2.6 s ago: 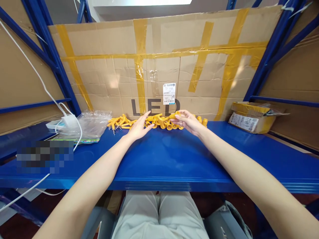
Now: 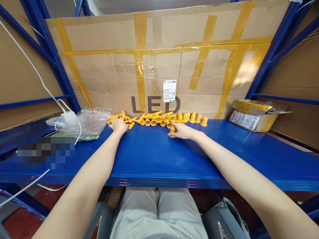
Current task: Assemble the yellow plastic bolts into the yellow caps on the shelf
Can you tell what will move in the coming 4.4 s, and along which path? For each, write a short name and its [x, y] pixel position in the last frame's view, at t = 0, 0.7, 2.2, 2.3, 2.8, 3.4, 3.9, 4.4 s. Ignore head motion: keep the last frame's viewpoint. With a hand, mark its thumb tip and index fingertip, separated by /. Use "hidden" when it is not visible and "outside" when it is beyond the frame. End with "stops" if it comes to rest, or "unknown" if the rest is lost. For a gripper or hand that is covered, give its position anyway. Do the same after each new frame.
yellow T-handled plastic bolt: [119, 123] [127, 116] [147, 130] [148, 130] [150, 127] stops
yellow plastic cap: [173, 131] [171, 130] [168, 130] [169, 130] [166, 128] stops
left hand: [126, 124]/[125, 121] [131, 114]/[133, 113] [144, 133]/[147, 131] [144, 133]/[147, 131] [149, 132]/[151, 127] [150, 133]/[150, 127] stops
right hand: [168, 134]/[172, 131] [167, 135]/[171, 132] [170, 134]/[168, 128] [171, 133]/[169, 128] [167, 131]/[166, 126] [166, 130]/[166, 124] [167, 127]/[168, 128] [166, 126]/[170, 129]

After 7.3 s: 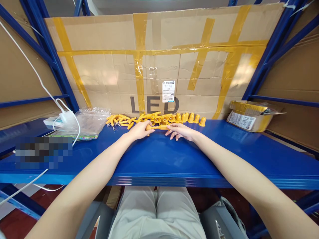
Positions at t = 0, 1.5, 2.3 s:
yellow T-handled plastic bolt: [151, 127] [168, 105] [158, 112]
yellow plastic cap: [163, 127] [177, 109] [162, 115]
left hand: [154, 130]/[152, 128] [146, 122]/[146, 117] [147, 124]/[148, 122]
right hand: [165, 126]/[167, 129] [173, 111]/[174, 106] [163, 120]/[158, 114]

